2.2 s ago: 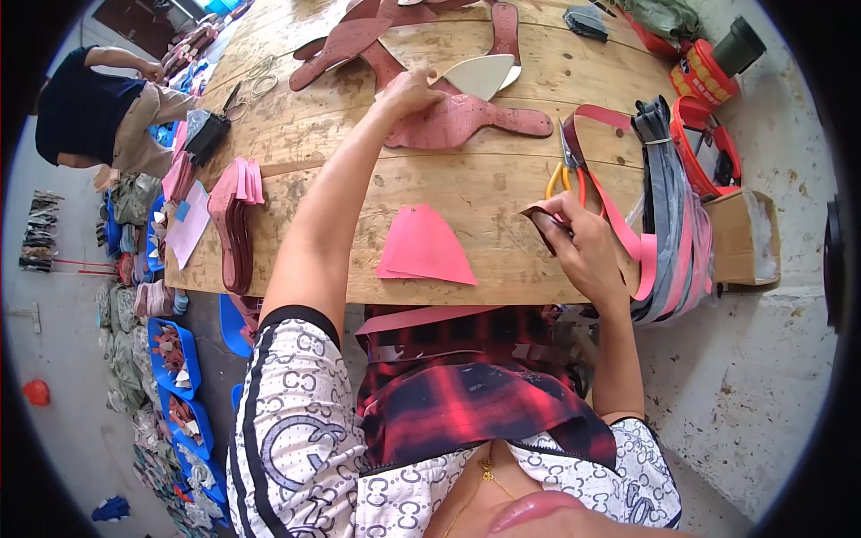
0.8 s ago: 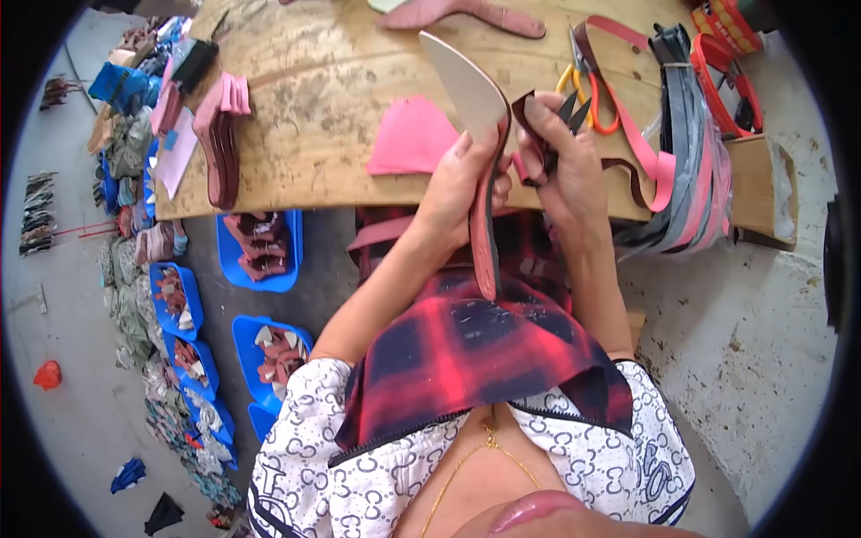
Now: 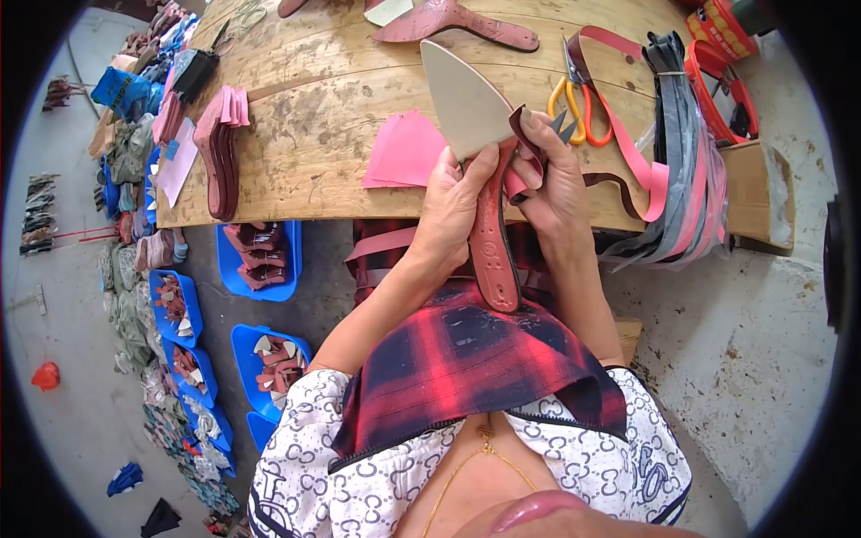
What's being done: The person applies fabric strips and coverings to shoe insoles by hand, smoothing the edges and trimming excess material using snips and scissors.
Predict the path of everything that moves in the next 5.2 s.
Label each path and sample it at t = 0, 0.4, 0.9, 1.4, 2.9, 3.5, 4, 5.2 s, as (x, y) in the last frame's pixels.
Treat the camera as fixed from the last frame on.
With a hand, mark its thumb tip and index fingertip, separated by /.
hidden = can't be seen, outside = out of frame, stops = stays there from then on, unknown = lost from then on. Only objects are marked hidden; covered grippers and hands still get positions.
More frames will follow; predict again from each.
red insole with white pointed toe: (487, 168) (488, 140) (496, 176) (502, 185) (474, 213) (497, 229) (501, 267) (478, 243)
pink and maroon fabric strip: (612, 182) (623, 186) (642, 155) (578, 165) (502, 149) (562, 142) (538, 157) (563, 133)
small black thread snips: (558, 129) (557, 125) (572, 155) (586, 190) hidden hidden hidden (605, 118)
left hand: (488, 143)/(497, 139) (498, 132)/(490, 111) (482, 235)/(468, 143) (476, 315)/(483, 221) (492, 278)/(502, 217) (522, 270)/(511, 188) (488, 275)/(476, 276) (503, 305)/(518, 193)
right hand: (533, 117)/(526, 120) (522, 105)/(530, 111) (629, 91)/(620, 85) (538, 170)/(525, 163) (527, 125)/(514, 146) (586, 139)/(561, 145) (558, 149)/(538, 167) (584, 87)/(565, 97)

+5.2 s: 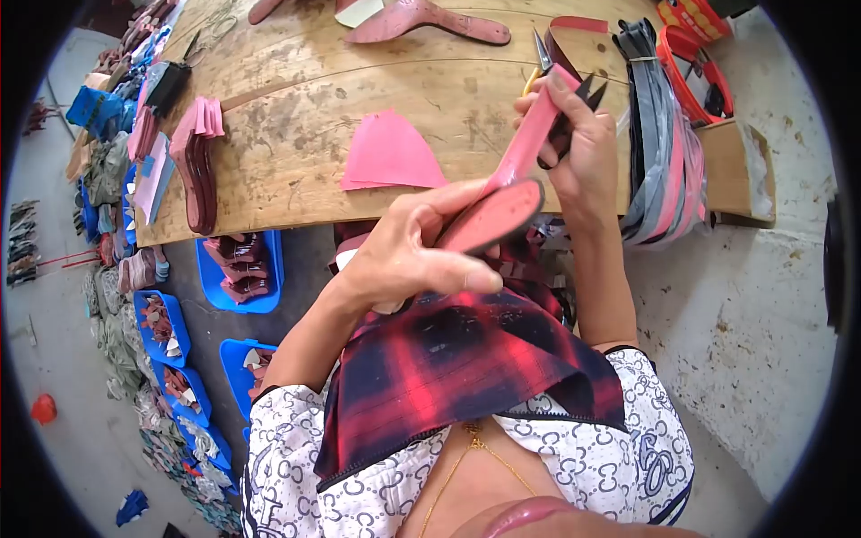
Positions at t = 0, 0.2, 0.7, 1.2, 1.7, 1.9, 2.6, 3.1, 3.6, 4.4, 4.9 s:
red insole with white pointed toe: (464, 235) (414, 248) (458, 102) (471, 180) (509, 158) (584, 113) (555, 179) (536, 146) (505, 211) (471, 226) (418, 214)
pink and maroon fabric strip: (541, 121) (562, 149) (570, 108) (572, 136) (564, 179) (563, 58) (577, 119) (546, 91) (541, 117) (563, 77) (563, 77)
small black thread snips: (581, 105) (608, 164) (581, 145) (584, 185) (607, 156) (615, 146) (637, 116) (582, 169) (533, 169) hidden hidden
left hand: (495, 294)/(499, 183) (474, 286)/(474, 183) (539, 89)/(483, 20) (484, 55)/(475, 37) (475, 65)/(480, 58) (500, 76)/(484, 57) (526, 230)/(526, 157) (507, 201)/(534, 111) (452, 257)/(499, 169) (447, 196)/(450, 202) (400, 188)/(396, 189)
right hand: (559, 76)/(541, 87) (607, 113)/(585, 115) (547, 90)/(536, 76) (537, 147)/(521, 133) (474, 241)/(549, 138) (552, 175)/(617, 79) (598, 101)/(599, 107) (583, 118)/(555, 148) (529, 159)/(502, 150) (510, 168)/(498, 161) (437, 138)/(430, 137)

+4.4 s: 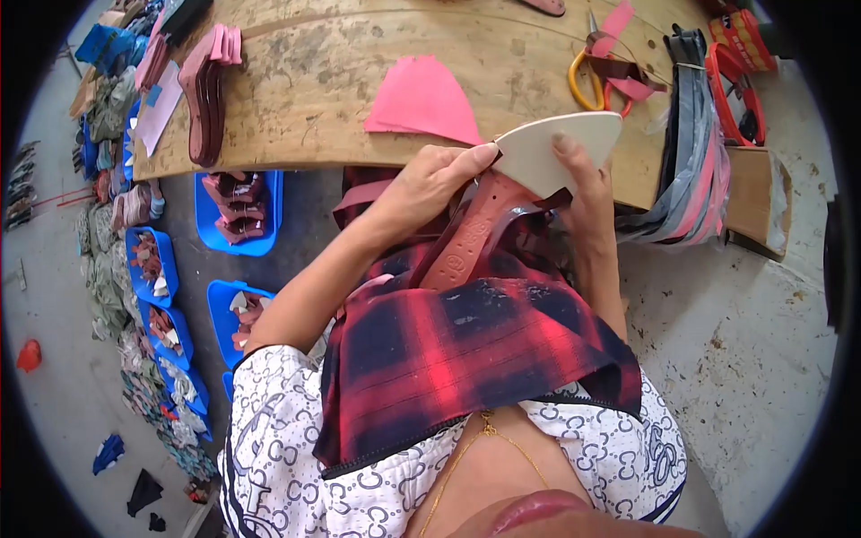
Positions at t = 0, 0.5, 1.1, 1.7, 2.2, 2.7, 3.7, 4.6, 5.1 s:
red insole with white pointed toe: (509, 188) (452, 166) (373, 44) (381, 95) (338, 131) (273, 137) (420, 142) (428, 151) (435, 141)
small black thread snips: hidden hidden hidden (446, 76) (385, 95) (426, 123) (526, 96) (526, 114) (518, 122)
pink triangular toe covering: (421, 102) (421, 102) (421, 102) (421, 102) (421, 102) (393, 96) (446, 104) (454, 118) (450, 120)
left hand: (489, 151)/(487, 160) (442, 133)/(434, 135) (334, 10)/(364, 15) (368, 41)/(411, 50) (309, 79)/(360, 62) (260, 147)/(302, 130) (401, 117)/(414, 106) (430, 166)/(443, 150) (434, 154)/(428, 123)
right hand: (563, 136)/(548, 126) (497, 85)/(484, 85) (430, 135)/(438, 139) (412, 61)/(403, 89) (354, 87)/(362, 109) (419, 131)/(417, 100) (498, 77)/(493, 92) (501, 91)/(479, 101) (487, 101)/(471, 113)

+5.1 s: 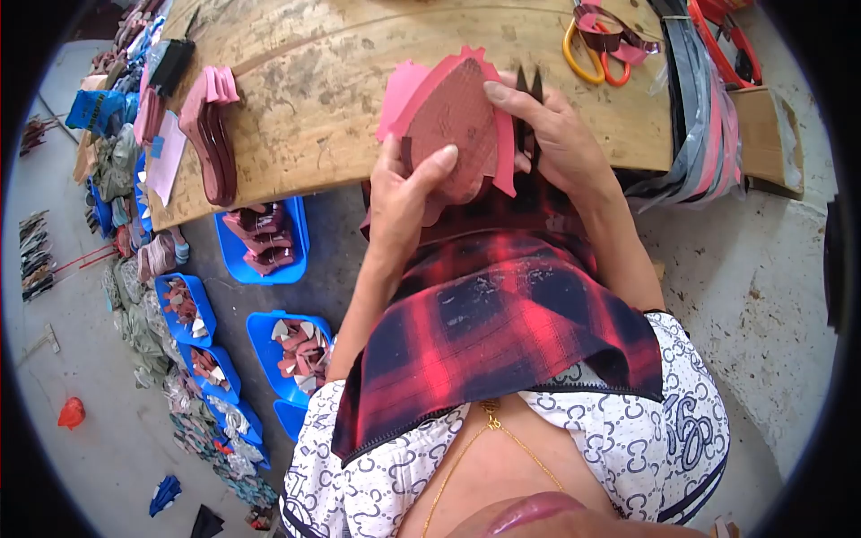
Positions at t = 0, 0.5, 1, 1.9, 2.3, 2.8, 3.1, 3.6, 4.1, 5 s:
red insole with white pointed toe: (451, 141) (445, 146) (206, 134) stops
red insole with white pointed toe: outside outside outside outside outside outside outside (524, 119) (524, 115) (477, 167)
pink and maroon fabric strip: (612, 34) (612, 34) (612, 34) (705, 90) (813, 319) (710, 168) (709, 162) (560, 128) (559, 125) (542, 124)
small black thread snips: (527, 108) (512, 113) (638, 101) hidden (813, 154) (791, 174) (798, 158) (605, 72) (608, 74) (627, 128)
pink triangular toe covering: (460, 118) (460, 120) (216, 86) stops
left hand: (452, 154)/(439, 124) (453, 199)/(411, 152) (214, 141)/(193, 133) (621, 58)/(633, 45) (656, 77)/(656, 47) outside outside outside/(491, 9) outside/(507, 7) (455, 207)/(493, 99)
right hand: (493, 93)/(479, 108) (476, 94)/(466, 98) (620, 82)/(604, 87) unknown

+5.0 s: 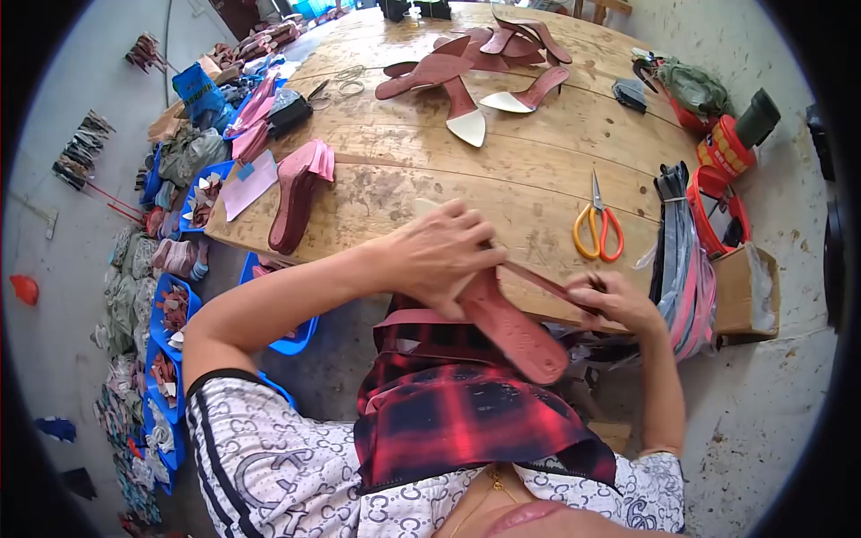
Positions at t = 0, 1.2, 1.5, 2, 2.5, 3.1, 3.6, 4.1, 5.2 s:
red insole with white pointed toe: (484, 296) (564, 319) (559, 336) (565, 286) (558, 313) (548, 346) (531, 356) (518, 262) (512, 309)
pink and maroon fabric strip: (541, 282) (600, 277) (595, 297) (585, 262) (558, 284) (595, 286) (581, 292) (592, 210) (569, 330)
small black thread snips: (595, 285) (611, 307) (615, 314) (596, 303) (596, 269) (621, 283) (615, 262) (608, 235) (585, 277)
left hand: (462, 314)/(506, 251) (506, 358)/(534, 298) (497, 357)/(530, 312) (524, 333)/(545, 294) (546, 356)/(554, 313) (534, 348)/(538, 324) (506, 350)/(496, 348) (557, 300)/(549, 227) (532, 308)/(543, 294)
right hand: (579, 290)/(572, 294) (592, 307)/(575, 301) (590, 324)/(570, 314) (626, 270)/(600, 267) (585, 254)/(559, 259) (616, 280)/(603, 293) (609, 278)/(592, 295) (618, 193)/(589, 181) (564, 267)/(549, 274)

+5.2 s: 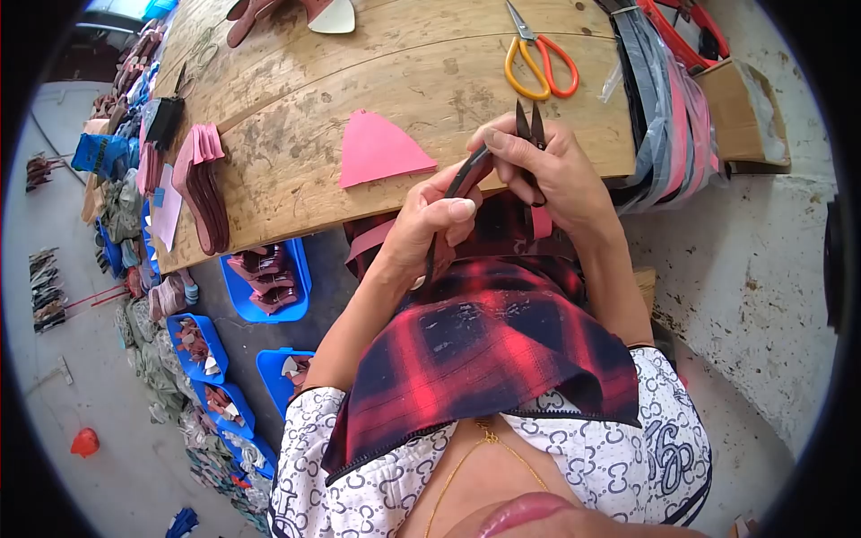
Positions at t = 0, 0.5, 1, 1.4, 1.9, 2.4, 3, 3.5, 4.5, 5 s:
red insole with white pointed toe: (451, 208) (440, 210) (433, 214) (446, 216) (459, 230) (454, 240) (461, 229) (449, 236) (437, 227) (463, 229)
pink and maroon fabric strip: (538, 208) (527, 202) (506, 140) (509, 142) (520, 169) (517, 171) (530, 156) (515, 146) (500, 145) (527, 138)
small black thread snips: (530, 139) (533, 150) (801, 216) (691, 192) (547, 185) (576, 191) (607, 199) (580, 177) (517, 217) (533, 180)
left hand: (469, 206)/(485, 173) (443, 177)/(484, 168) (436, 155)/(464, 167) (432, 148)/(483, 167) (477, 150)/(511, 186) (472, 173)/(493, 211) (469, 166)/(494, 204) (445, 165)/(490, 187) (412, 155)/(477, 181) (454, 156)/(502, 186)
right hand: (491, 136)/(476, 150) (485, 143)/(478, 122) (816, 198)/(811, 191) (735, 161)/(724, 131) (537, 169)/(513, 145) (542, 148)/(526, 137) (575, 185)/(580, 171) (565, 139)/(527, 159) (489, 203)/(485, 210) (485, 180)/(492, 149)

